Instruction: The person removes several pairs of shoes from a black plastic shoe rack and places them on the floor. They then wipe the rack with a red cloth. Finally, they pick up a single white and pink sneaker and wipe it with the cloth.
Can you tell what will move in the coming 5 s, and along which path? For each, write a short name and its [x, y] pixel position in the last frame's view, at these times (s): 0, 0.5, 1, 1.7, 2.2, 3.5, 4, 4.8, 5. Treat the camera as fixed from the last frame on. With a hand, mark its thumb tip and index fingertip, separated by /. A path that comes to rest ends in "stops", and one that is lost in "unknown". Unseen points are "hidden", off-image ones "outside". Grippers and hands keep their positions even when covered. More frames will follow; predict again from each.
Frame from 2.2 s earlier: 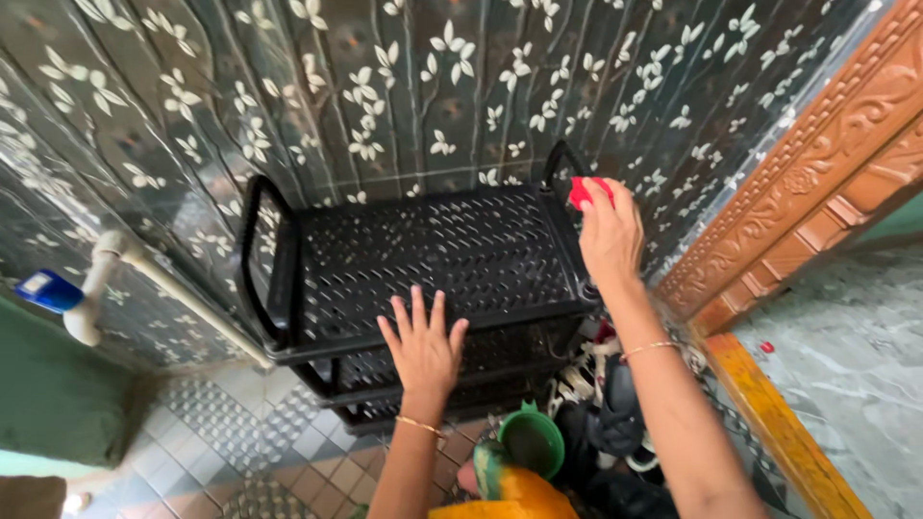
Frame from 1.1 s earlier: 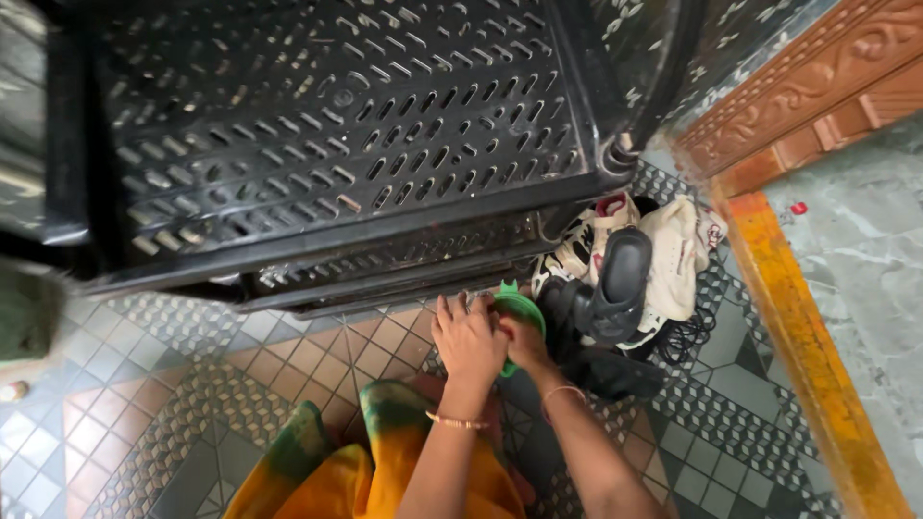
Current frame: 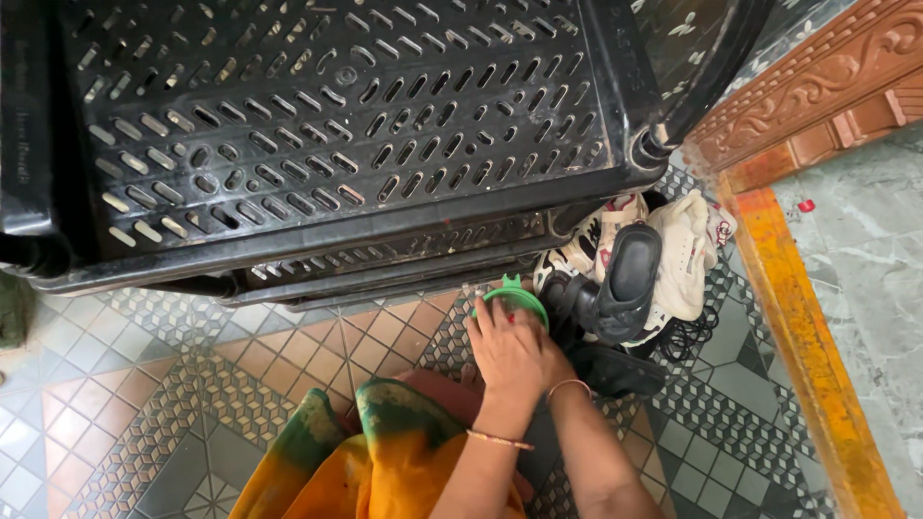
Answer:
red cloth: hidden hidden hidden hidden [609, 329] [613, 314] [619, 406] [661, 439] [670, 426]
white and pink sneaker: [620, 223] [620, 223] [620, 223] [620, 223] [620, 223] [646, 248] [660, 338] [695, 368] [693, 389]
black slide sandal: [626, 281] [626, 281] [626, 281] [626, 281] [636, 283] [580, 401] stops
left hand: [538, 334]/[515, 314] [533, 315]/[515, 294] [536, 312]/[520, 292] [553, 322]/[529, 300] [581, 329]/[563, 308] [600, 336]/[581, 313] [587, 340]/[565, 317] [660, 391]/[641, 322] [678, 412]/[604, 304]
right hand: [507, 328]/[501, 303] [515, 302]/[498, 289] [511, 315]/[494, 301] [539, 312]/[520, 292] [607, 329]/[642, 297] [636, 281]/[624, 302] [643, 367]/[622, 386] [669, 388]/[654, 394] [667, 384]/[650, 385]

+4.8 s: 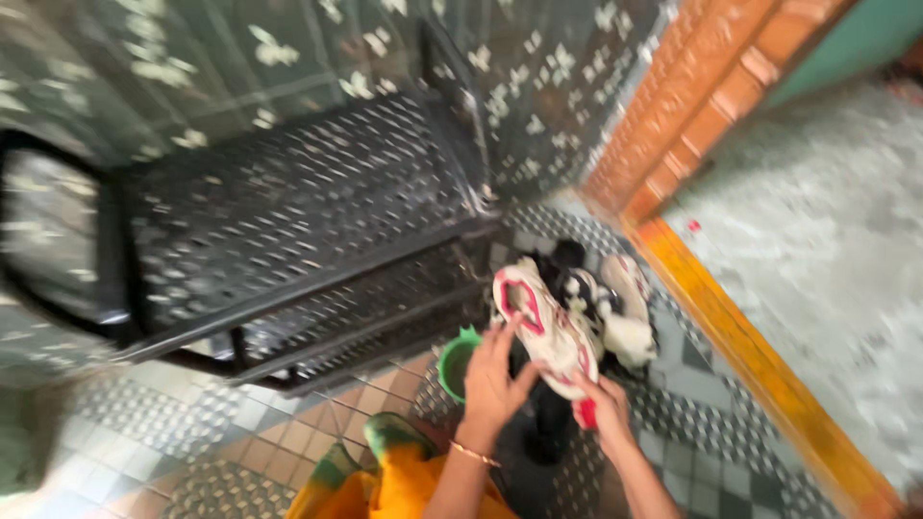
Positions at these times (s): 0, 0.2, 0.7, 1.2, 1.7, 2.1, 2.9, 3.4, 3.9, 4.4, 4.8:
red cloth: [584, 414] [569, 390] [370, 312] [297, 227] [228, 158] [213, 132] [246, 209] [257, 249] [295, 251] [300, 258] [232, 288]
white and pink sneaker: [545, 327] [499, 316] [205, 241] [108, 268] [36, 282] outside stops
left hand: [541, 356]/[513, 309] [513, 345]/[453, 288] [263, 217]/[223, 198] [244, 223]/[223, 187] [179, 181]/[185, 172] [162, 135]/[165, 121] unknown
right hand: [578, 370]/[573, 380] [555, 356]/[550, 364] [322, 274]/[357, 312] [312, 222]/[289, 195] [246, 157]/[221, 124] [225, 133]/[200, 94] [259, 215]/[226, 170] [262, 278]/[253, 227] [303, 213]/[297, 192] [319, 206]/[314, 180] [313, 218]/[304, 195]

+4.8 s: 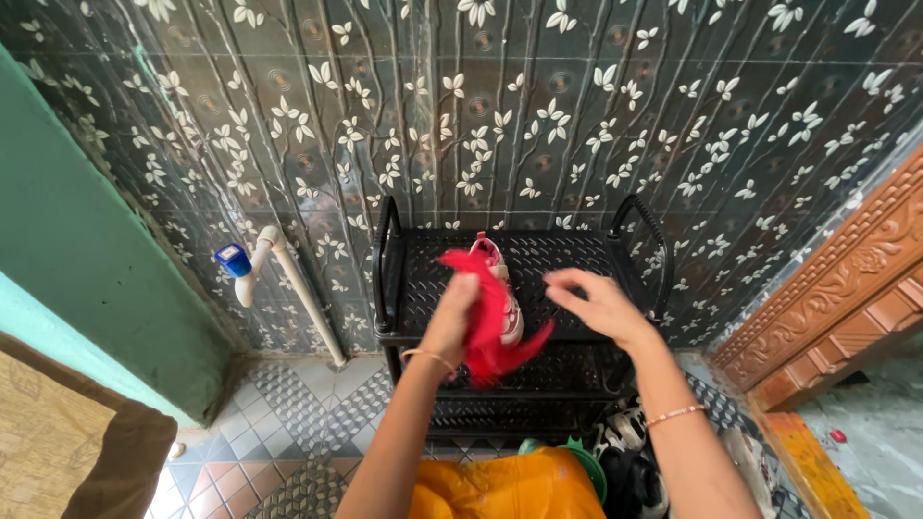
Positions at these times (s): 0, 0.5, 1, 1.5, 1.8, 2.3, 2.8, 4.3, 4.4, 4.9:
red cloth: [487, 320] [530, 330] [471, 279] [486, 349] [484, 330] [511, 325] [512, 302] [488, 304] [470, 331] [468, 320]
left hand: [472, 276]/[483, 275] [486, 372]/[499, 364] [417, 322]/[471, 316] [420, 319]/[482, 297] [414, 306]/[479, 291] [491, 332]/[481, 311] [483, 304]/[479, 297] [473, 335]/[461, 282] [469, 336]/[461, 281] [454, 316]/[454, 291]
right hand: [550, 298]/[544, 282] [533, 266]/[529, 265] [513, 182]/[504, 175] [492, 295]/[498, 277] [508, 298]/[507, 299] [534, 299]/[533, 283] [541, 291]/[541, 278] [504, 319]/[494, 296] [497, 324]/[484, 306] [490, 317]/[475, 302]

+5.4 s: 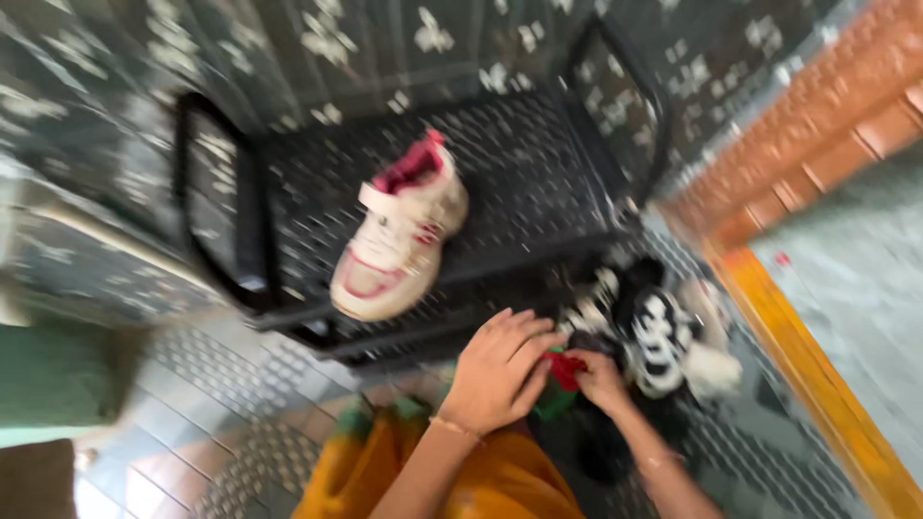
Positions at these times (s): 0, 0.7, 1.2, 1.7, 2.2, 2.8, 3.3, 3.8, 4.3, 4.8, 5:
red cloth: [564, 371] [581, 392] [598, 414] [540, 323] [528, 293] [546, 287] [537, 292] [528, 297] [527, 236] [499, 229] [435, 299]
white and pink sneaker: [399, 231] [399, 231] [399, 231] [425, 249] [423, 246] [436, 240] [451, 239] [452, 240] [452, 238] [445, 245] [449, 235]
green plastic mug: [549, 392] [558, 384] [596, 366] [513, 343] [444, 392] stops
left hand: [536, 367]/[548, 342] [512, 346]/[520, 334] [483, 335]/[492, 323] [408, 312]/[389, 296] [393, 309]/[383, 287] [444, 295]/[397, 265] [449, 297]/[410, 262] [448, 300]/[410, 264] [454, 315]/[384, 252] [440, 324]/[394, 265] [435, 318]/[397, 262]
right hand: [578, 373]/[560, 353] [574, 432]/[567, 427] [634, 415]/[620, 411] [561, 324]/[546, 319] [547, 294]/[532, 284] [540, 295]/[537, 285] [538, 281]/[535, 270] [538, 298]/[524, 285] [536, 242]/[538, 218] [522, 238]/[501, 216] [453, 284]/[436, 276]

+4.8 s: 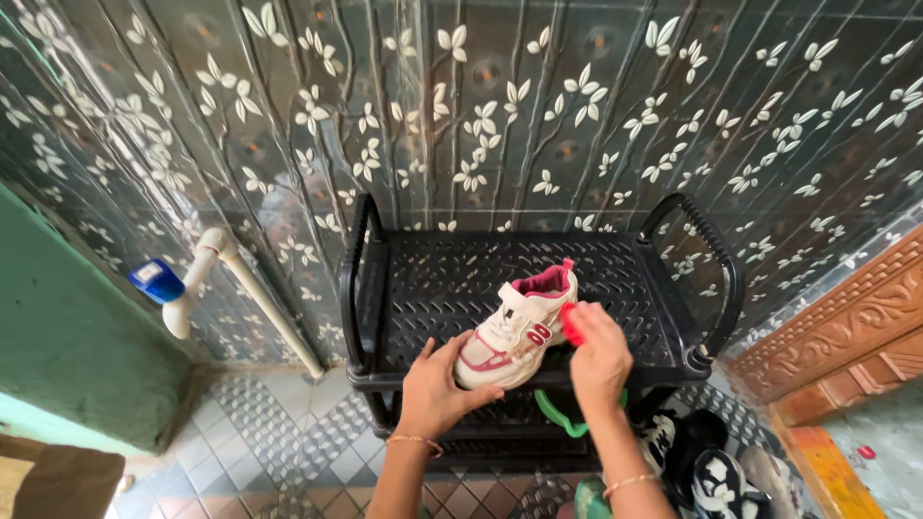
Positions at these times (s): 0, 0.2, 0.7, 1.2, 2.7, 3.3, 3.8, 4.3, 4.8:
red cloth: [571, 323] [503, 371] [503, 361] [497, 371] [475, 401] [489, 389] [541, 358] [546, 355] [524, 368]
white and pink sneaker: [516, 327] [521, 320] [526, 322] [521, 324] [519, 325] [500, 329] [507, 341] stops
left hand: [502, 396]/[470, 334] [498, 390]/[473, 332] [499, 394]/[479, 336] [494, 389]/[473, 333] [480, 397]/[474, 335] [475, 390]/[446, 328] [502, 384]/[469, 313] [475, 356]/[479, 324] [471, 354]/[480, 327]
right hand: [590, 335]/[576, 312] [521, 362]/[508, 350] [509, 370]/[499, 358] [504, 369]/[494, 367] [491, 400]/[476, 390] [491, 404]/[471, 385] [546, 379]/[534, 355] [554, 361]/[548, 347] [541, 361]/[527, 348]

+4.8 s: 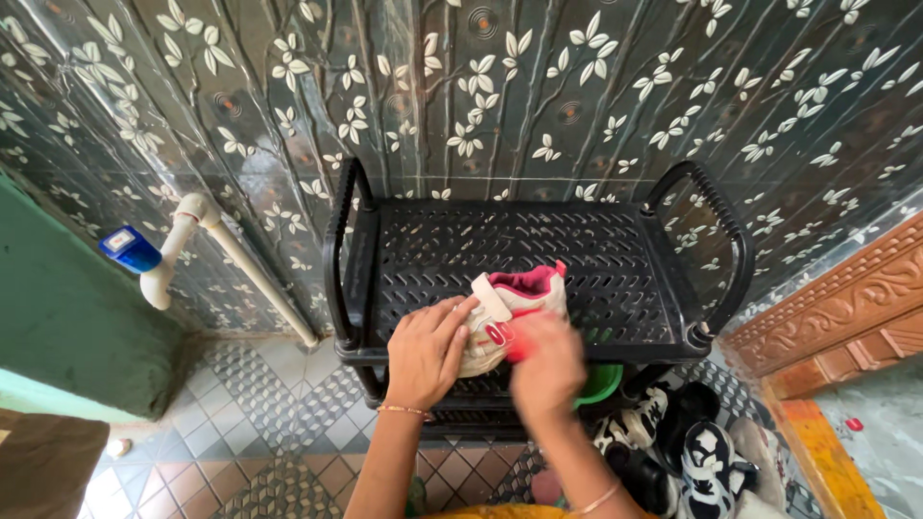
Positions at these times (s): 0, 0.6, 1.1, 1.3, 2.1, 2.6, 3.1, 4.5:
red cloth: [519, 342] [481, 330] [522, 325] [563, 308] [498, 345] [482, 346] [475, 348] [468, 330]
white and pink sneaker: [502, 317] [510, 312] [504, 314] [499, 313] [501, 304] [498, 300] [499, 299] [503, 312]
left hand: [464, 328]/[475, 300] [461, 326]/[472, 298] [456, 316]/[466, 300] [454, 313]/[464, 298] [448, 293]/[459, 291] [445, 291]/[457, 289] [446, 291]/[456, 290] [451, 307]/[462, 306]
right hand: [538, 335]/[523, 321] [499, 329]/[496, 316] [513, 331]/[500, 323] [572, 322]/[565, 291] [493, 361]/[479, 347] [494, 359]/[481, 355] [501, 350]/[483, 342] [491, 332]/[477, 318]

